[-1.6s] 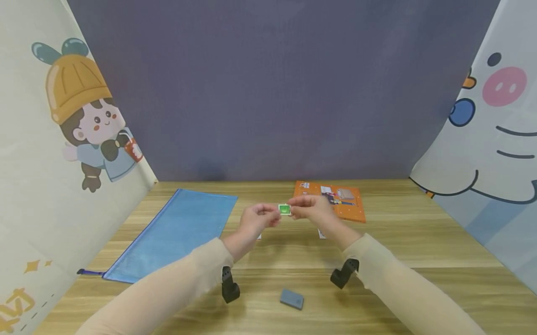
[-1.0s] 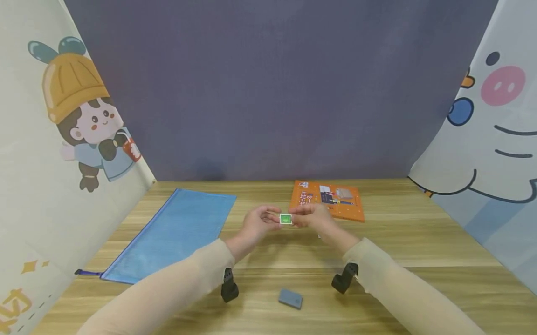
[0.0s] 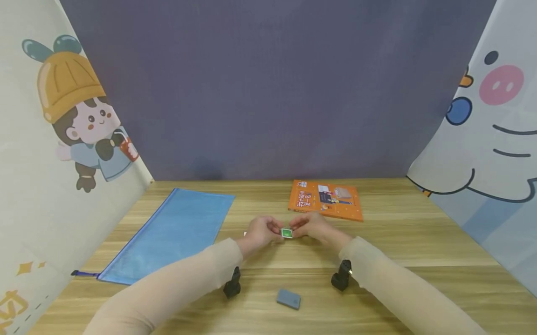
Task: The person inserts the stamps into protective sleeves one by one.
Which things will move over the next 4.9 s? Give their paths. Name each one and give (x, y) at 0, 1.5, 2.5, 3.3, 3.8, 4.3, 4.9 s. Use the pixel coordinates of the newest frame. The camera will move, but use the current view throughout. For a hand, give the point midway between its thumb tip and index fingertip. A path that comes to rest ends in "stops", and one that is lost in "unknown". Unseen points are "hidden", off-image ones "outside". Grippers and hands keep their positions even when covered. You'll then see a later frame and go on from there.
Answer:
white stamp with illustrated figures: (321, 234) (321, 234) (326, 232) (327, 233) (330, 228) (328, 227) (330, 214)
clear plastic stamp sleeve: hidden hidden (335, 266) (335, 265) (332, 261) (325, 246) (316, 230)
left hand: (285, 236) (284, 234) (326, 255) (330, 265) (329, 263) (325, 248) (315, 229)
right hand: (293, 231) (299, 223) (331, 231) (332, 235) (334, 231) (334, 228) (334, 214)

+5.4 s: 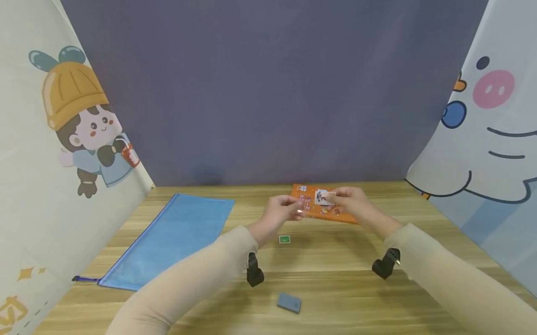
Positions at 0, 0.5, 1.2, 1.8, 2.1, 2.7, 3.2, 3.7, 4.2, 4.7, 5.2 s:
white stamp with illustrated figures: (324, 197) (311, 187) (296, 177) (294, 179) (294, 181) (294, 184) (292, 186) (292, 188) stops
clear plastic stamp sleeve: (304, 209) (286, 190) (273, 182) (274, 181) (273, 182) (275, 183) (276, 183) (278, 186) stops
left hand: (305, 204) (294, 192) (280, 187) (282, 187) (282, 187) (282, 187) (283, 187) (286, 190) stops
right hand: (329, 200) (317, 187) (302, 178) (300, 180) (300, 181) (299, 185) (298, 188) (296, 189) (295, 188) (303, 189) (301, 189)

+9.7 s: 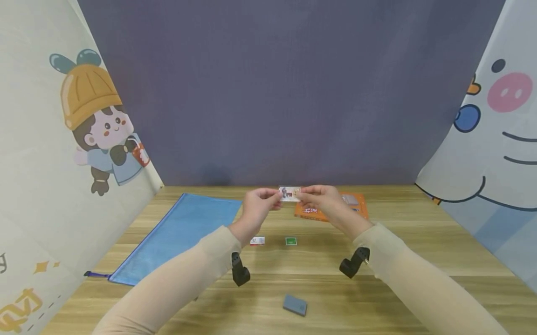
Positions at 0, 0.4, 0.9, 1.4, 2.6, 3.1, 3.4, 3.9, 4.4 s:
white stamp with illustrated figures: (290, 194) (289, 193) (291, 196) (300, 201) (324, 224) (327, 232) (327, 237) stops
clear plastic stamp sleeve: (289, 194) (289, 192) (291, 195) (300, 201) (324, 224) (327, 232) (327, 237) stops
left hand: (284, 195) (283, 195) (287, 196) (295, 203) (318, 227) (323, 236) (323, 241) stops
right hand: (300, 195) (304, 191) (299, 193) (308, 195) (333, 220) (337, 230) (337, 236) (340, 241) (339, 242)

